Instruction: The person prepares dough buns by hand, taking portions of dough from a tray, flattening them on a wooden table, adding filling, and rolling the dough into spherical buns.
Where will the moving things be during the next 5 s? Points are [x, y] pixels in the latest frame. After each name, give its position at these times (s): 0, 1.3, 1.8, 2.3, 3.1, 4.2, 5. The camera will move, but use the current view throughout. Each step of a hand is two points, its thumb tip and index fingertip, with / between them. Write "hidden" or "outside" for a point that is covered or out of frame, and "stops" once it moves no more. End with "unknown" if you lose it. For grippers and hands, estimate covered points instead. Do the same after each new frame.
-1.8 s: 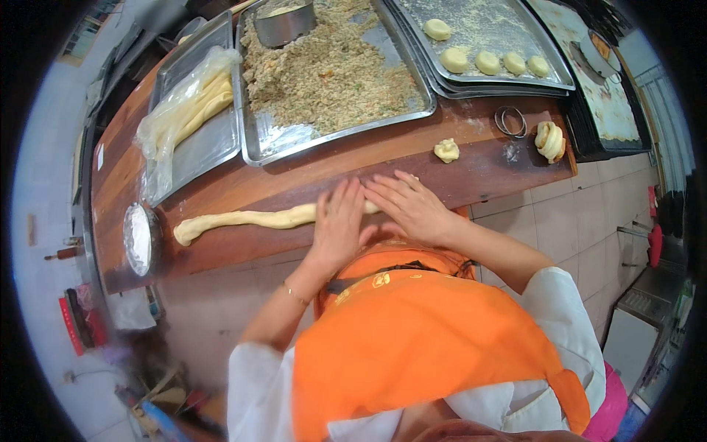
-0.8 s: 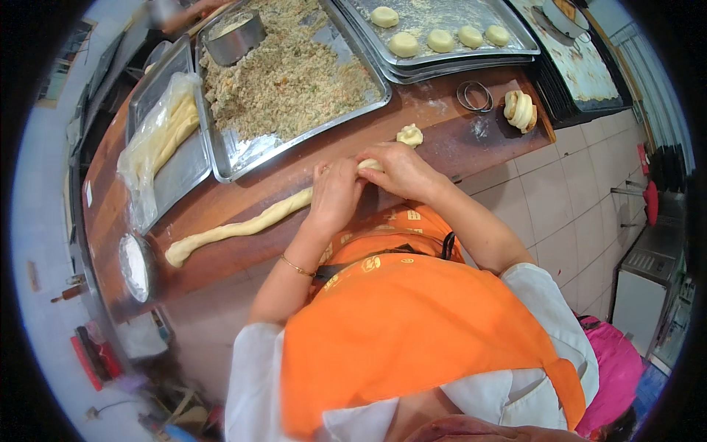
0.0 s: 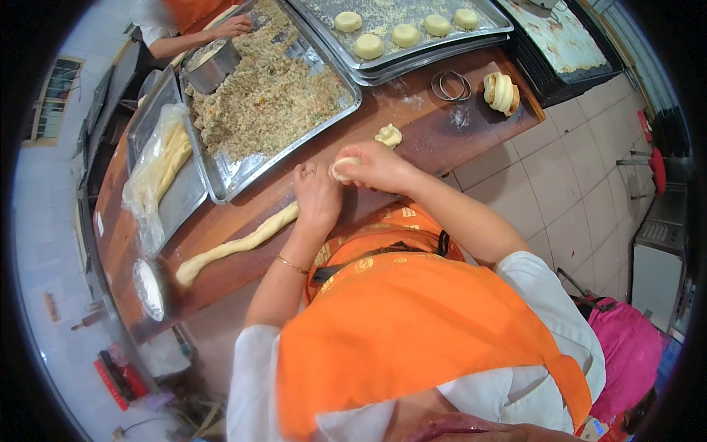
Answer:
small dough lump: [389, 136] [396, 136] [350, 153] hidden hidden hidden hidden
dough portion for a bun: [344, 169] [425, 149] [378, 157] [382, 155] [391, 173] [376, 191] [318, 158]
left hand: [335, 176]/[334, 170] [391, 141]/[387, 130] [345, 153]/[339, 139] [385, 120]/[390, 105] [428, 144]/[437, 108] [380, 178]/[380, 168] [310, 148]/[320, 134]
right hand: [339, 169]/[340, 167] [428, 148]/[428, 140] [386, 152]/[386, 146] [442, 140]/[437, 131] [468, 149]/[463, 141] [454, 168]/[448, 165] [354, 121]/[351, 114]

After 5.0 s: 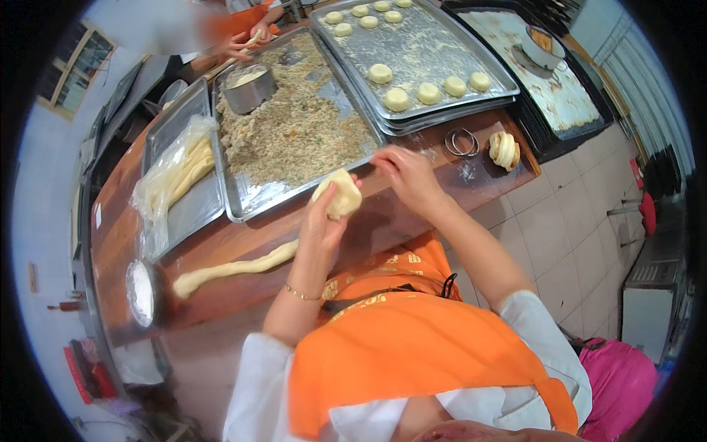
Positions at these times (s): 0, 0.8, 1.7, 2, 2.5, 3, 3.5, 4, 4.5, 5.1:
dough portion for a bun: [339, 194] [308, 245] [306, 244] [307, 241] [303, 218] [302, 141] [310, 147] [296, 127] [279, 136] [276, 147]
left hand: [334, 184]/[343, 173] [299, 239]/[307, 225] [294, 238]/[304, 225] [296, 235]/[306, 222] [293, 213]/[302, 200] [284, 127]/[296, 118] [297, 133]/[302, 125] [284, 126]/[285, 121] [276, 135]/[283, 129] [255, 137]/[274, 119]
right hand: [379, 165]/[376, 158] [319, 109]/[326, 113] [305, 101]/[311, 122] [310, 104]/[311, 122] [315, 100]/[316, 121] [297, 135]/[289, 125] [307, 145]/[292, 128] [312, 126]/[303, 114] [291, 149]/[279, 135] [282, 146]/[274, 133]

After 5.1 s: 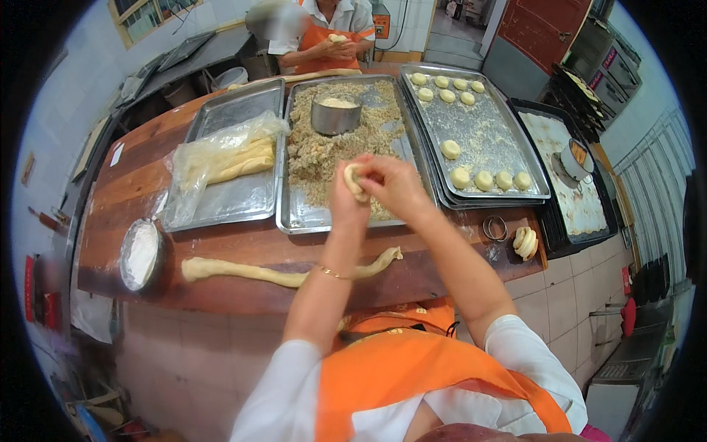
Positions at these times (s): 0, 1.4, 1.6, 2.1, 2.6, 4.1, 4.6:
dough portion for a bun: [356, 180] [368, 197] [369, 195] [370, 205] [387, 198] [413, 205] [411, 211]
left hand: [337, 162]/[360, 155] [357, 180]/[368, 183] [358, 180]/[368, 182] [361, 189]/[366, 191] [368, 183]/[385, 178] [383, 195]/[408, 198] [386, 197]/[407, 199]
right hand: [366, 182]/[364, 169] [366, 213]/[362, 172] [366, 213]/[364, 169] [370, 215]/[365, 179] [386, 200]/[379, 167] [391, 200]/[383, 195] [397, 200]/[385, 186]

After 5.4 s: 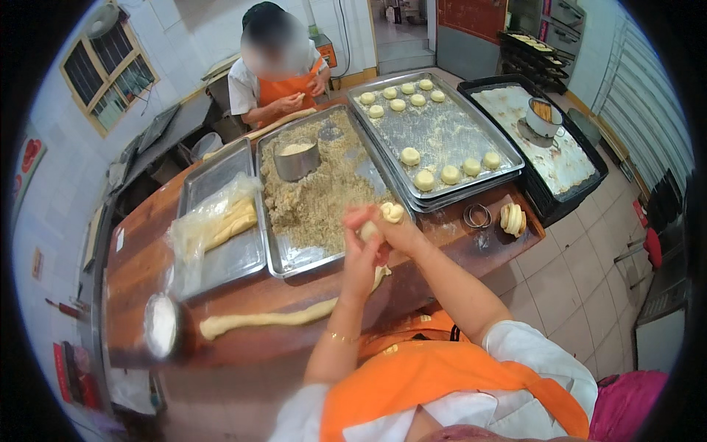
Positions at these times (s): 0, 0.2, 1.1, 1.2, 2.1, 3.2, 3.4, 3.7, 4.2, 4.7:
dough portion for a bun: [370, 232] [370, 236] [375, 237] [374, 234] [377, 236] [357, 241] [354, 237] [352, 239] [367, 253] [408, 263]
small dough scrap: hidden hidden hidden hidden hidden [376, 224] [374, 221] [369, 230] [377, 242] [438, 261]
left hand: [350, 227]/[371, 216] [351, 226]/[374, 222] [365, 230]/[375, 225] [367, 230]/[375, 224] [365, 233]/[380, 228] [338, 230]/[354, 224] [333, 231]/[355, 226] [330, 229]/[355, 230] [359, 237]/[373, 229] [413, 266]/[412, 250]
right hand: [363, 212]/[343, 219] [360, 220]/[339, 223] [369, 214]/[346, 228] [372, 211]/[346, 226] [375, 207]/[346, 217] [368, 226]/[371, 225] [366, 228]/[368, 225] [366, 237]/[367, 230] [379, 247]/[364, 236] [442, 263]/[438, 253]

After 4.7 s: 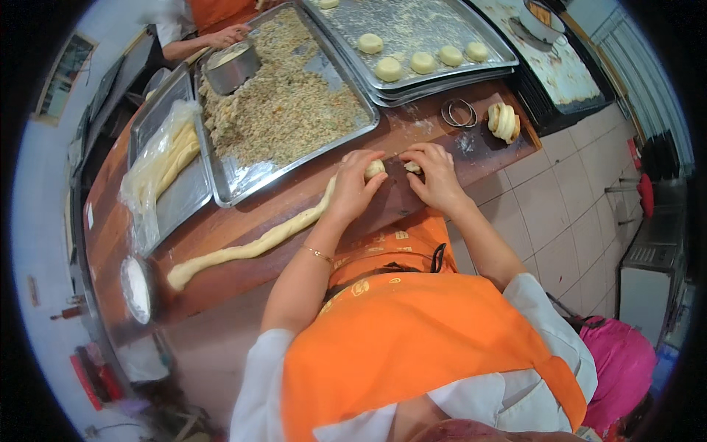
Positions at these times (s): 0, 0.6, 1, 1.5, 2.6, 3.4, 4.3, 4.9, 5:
dough portion for a bun: [374, 169] hidden hidden hidden hidden [363, 166] [408, 41] stops
left hand: [382, 173]/[379, 153] [400, 153]/[406, 126] [402, 162]/[407, 128] [408, 158]/[410, 129] [372, 150]/[371, 145] [353, 184]/[348, 163] [295, 210]/[300, 204] [314, 215]/[305, 200] [319, 220]/[310, 199]
right hand: [418, 168]/[411, 156] [447, 169]/[443, 157] [439, 166]/[434, 157] [433, 170]/[426, 162] [411, 178]/[401, 174] [365, 180]/[355, 146] [406, 49]/[401, 33] [377, 78]/[376, 72] [362, 138]/[358, 130]

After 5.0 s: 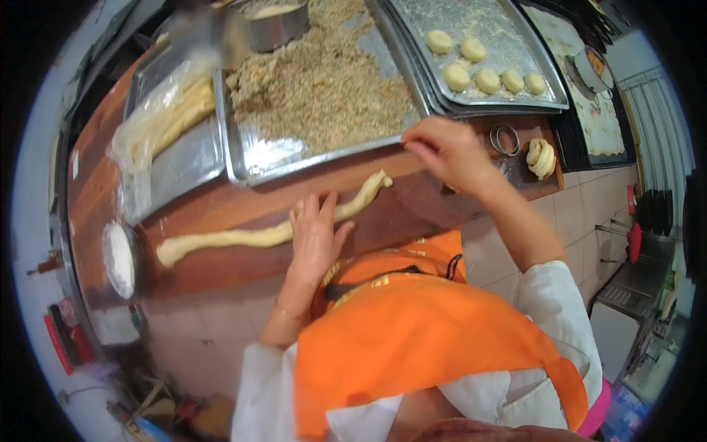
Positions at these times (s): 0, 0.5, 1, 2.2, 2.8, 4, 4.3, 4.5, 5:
long dough rope: [278, 234] [270, 249] [269, 254] [280, 255] stops
short dough piece: hidden hidden hidden [388, 195] [409, 188] [407, 197] [405, 204] stops
left hand: [342, 220]/[336, 196] [347, 213]/[345, 201] [353, 206]/[349, 197] [375, 185]/[368, 181] [396, 191]/[399, 183] [421, 155]/[428, 140] [430, 188]/[447, 156] [429, 186]/[449, 155] [442, 176]/[460, 151]
right hand: [414, 146]/[412, 136] [368, 202]/[363, 184] [359, 212]/[356, 207] [399, 191]/[397, 181] [425, 189]/[425, 179] [447, 170]/[442, 147] [474, 178]/[476, 156] [477, 178]/[479, 156] [468, 187]/[464, 171]

